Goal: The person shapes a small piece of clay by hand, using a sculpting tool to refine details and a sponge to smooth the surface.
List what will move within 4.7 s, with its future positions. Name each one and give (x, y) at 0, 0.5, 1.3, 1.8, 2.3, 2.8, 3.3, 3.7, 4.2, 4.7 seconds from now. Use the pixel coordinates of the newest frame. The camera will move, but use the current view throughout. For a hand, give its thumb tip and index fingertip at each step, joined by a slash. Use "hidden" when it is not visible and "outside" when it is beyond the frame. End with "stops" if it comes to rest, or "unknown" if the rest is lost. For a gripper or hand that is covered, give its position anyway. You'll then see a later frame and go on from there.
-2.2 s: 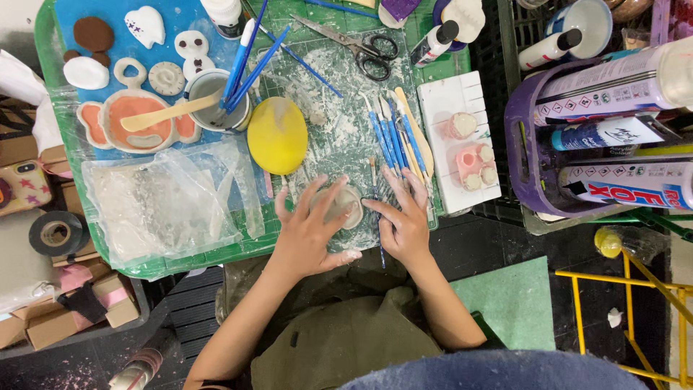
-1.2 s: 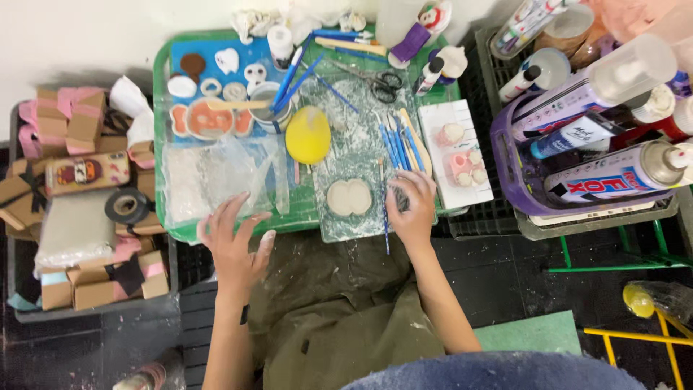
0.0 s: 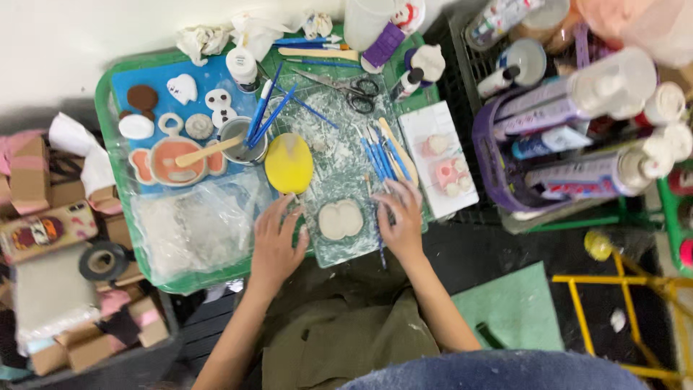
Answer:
thin dark blue paintbrush: (377, 224) (377, 224) (377, 224) (377, 224) (377, 224) (377, 224) (377, 224) (373, 209) (373, 200) (378, 199)
left hand: (302, 231)/(298, 209) (306, 234)/(300, 218) (302, 233)/(296, 217) (299, 232)/(295, 216) (301, 231)/(296, 215) (301, 231)/(296, 215) (292, 234)/(297, 219) (298, 242)/(307, 229) (305, 250)/(311, 227) (320, 250)/(310, 221)
right hand: (382, 207)/(377, 198) (381, 230)/(364, 219) (379, 221)/(359, 213) (379, 220)/(360, 214) (382, 230)/(362, 222) (379, 238)/(361, 225) (378, 238)/(362, 225) (368, 215)/(370, 200) (367, 226)/(351, 213) (367, 222)/(351, 205)

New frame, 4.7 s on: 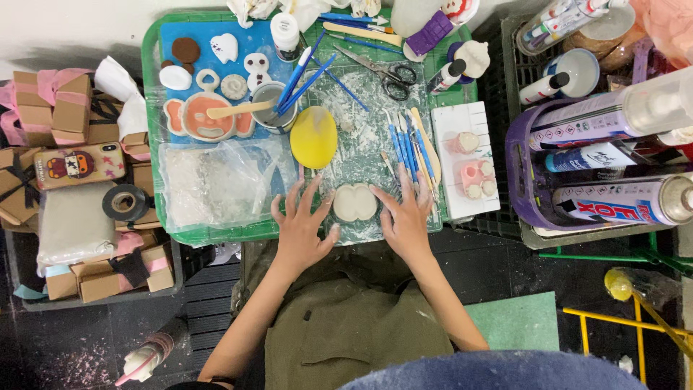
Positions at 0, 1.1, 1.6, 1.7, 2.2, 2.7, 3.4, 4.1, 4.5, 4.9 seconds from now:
blue sculpting tool with white blade tip: hidden hidden hidden (410, 145) (409, 137) (421, 139) (415, 223) (401, 209) (399, 202) (395, 188)
blue double-ended modeling tool: (395, 146) (395, 146) (395, 146) (395, 146) (396, 140) (382, 157) stops
blue double-ended modeling tool: (402, 149) (402, 149) (402, 149) (402, 149) (403, 141) (390, 158) stops
left hand: (335, 227)/(330, 197) (338, 229)/(331, 201) (319, 207)/(323, 198) (322, 207)/(323, 201) (322, 208)/(318, 200) (325, 209)/(325, 198) (363, 226)/(351, 188) (366, 227)/(352, 182) stops
right hand: (386, 209)/(373, 189) (397, 206)/(402, 198) (412, 154)/(414, 142) (410, 155)/(415, 142) (410, 150)/(416, 145) (419, 149)/(428, 134) (408, 221)/(409, 203) (400, 210)/(394, 201) (401, 203)/(389, 191) (399, 190)/(386, 182)

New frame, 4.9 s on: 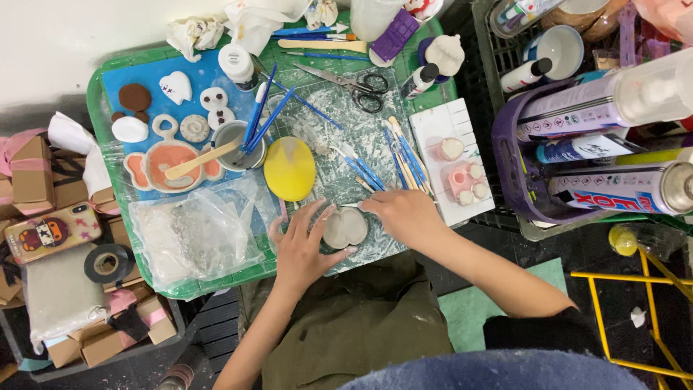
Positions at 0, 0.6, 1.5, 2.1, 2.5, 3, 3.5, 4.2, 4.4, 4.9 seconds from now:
blue sculpting tool with white blade tip: (379, 207) (404, 212) (405, 239) (394, 242) (396, 237) (389, 252) (411, 242) (413, 237) (409, 248) (403, 259)
left hand: (352, 251)/(332, 210) (352, 250)/(331, 210) (355, 251)/(332, 211) (356, 252)/(334, 213) (358, 252)/(334, 213) (355, 249)/(333, 209) (359, 253)/(335, 211) (361, 259)/(338, 208) (361, 263)/(337, 210) (356, 265)/(334, 209)
right hand: (383, 209)/(369, 202) (392, 210)/(395, 204) (391, 241)/(391, 240) (381, 238)/(385, 237) (382, 236)/(388, 234) (380, 246)/(387, 245) (398, 244)/(404, 240) (401, 248)/(387, 240) (400, 255)/(384, 247) (396, 272)/(379, 253)

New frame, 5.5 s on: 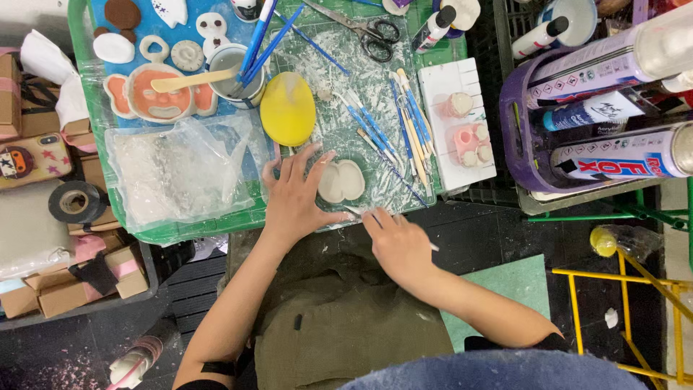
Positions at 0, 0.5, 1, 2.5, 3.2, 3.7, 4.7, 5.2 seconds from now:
blue sculpting tool with white blade tip: (390, 226) (409, 187) (408, 196) (377, 221) (370, 233) (356, 230) (358, 138) (343, 152)
left hand: (347, 220)/(330, 155) (346, 220)/(332, 155) (350, 218)/(332, 155) (336, 229)/(322, 160) (332, 229)/(323, 160) (335, 230)/(321, 160) (337, 216)/(307, 156) (337, 217)/(307, 156)
right hand: (382, 231)/(368, 210) (400, 188)/(385, 186) (397, 206)/(383, 200) (357, 218)/(355, 211) (350, 224)/(349, 218) (339, 223)/(342, 219) (348, 147)/(344, 144) (343, 156)/(336, 157)

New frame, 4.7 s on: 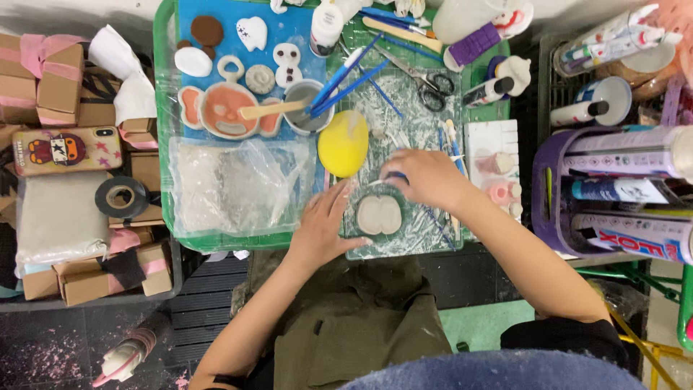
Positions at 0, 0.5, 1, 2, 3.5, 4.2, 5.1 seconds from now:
blue sculpting tool with white blade tip: (401, 177) (382, 185) (376, 184) (400, 187) (413, 188) (411, 175) (423, 167)
left hand: (366, 244)/(349, 185) (366, 244)/(350, 185) (364, 245)/(337, 178) (366, 245)/(342, 183) (365, 247)/(339, 178) (365, 246)/(338, 177) (374, 248)/(360, 184)
right hand: (390, 183)/(386, 179) (381, 189)/(374, 189) (373, 186)/(369, 189) (390, 198)/(388, 194) (401, 193)/(399, 193) (395, 182)/(393, 180) (405, 166)/(402, 159)

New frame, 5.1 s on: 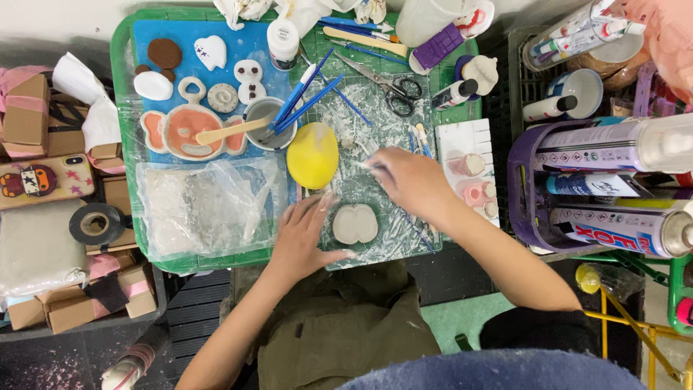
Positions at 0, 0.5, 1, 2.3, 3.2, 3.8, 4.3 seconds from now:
blue sculpting tool with white blade tip: (394, 174) (409, 201) (402, 204) (394, 263) (396, 276) (392, 257) (397, 258)
left hand: (352, 258)/(332, 196) (360, 256)/(355, 193) (344, 265)/(329, 203) (353, 296)/(336, 248) (343, 279)/(314, 231) (375, 270)/(357, 226) (380, 272)/(359, 227)
right hand: (376, 174)/(373, 168) (395, 199)/(396, 192) (390, 202)/(391, 191) (392, 259)/(385, 250) (396, 255)/(385, 250) (391, 239)/(384, 233) (400, 237)/(391, 234)

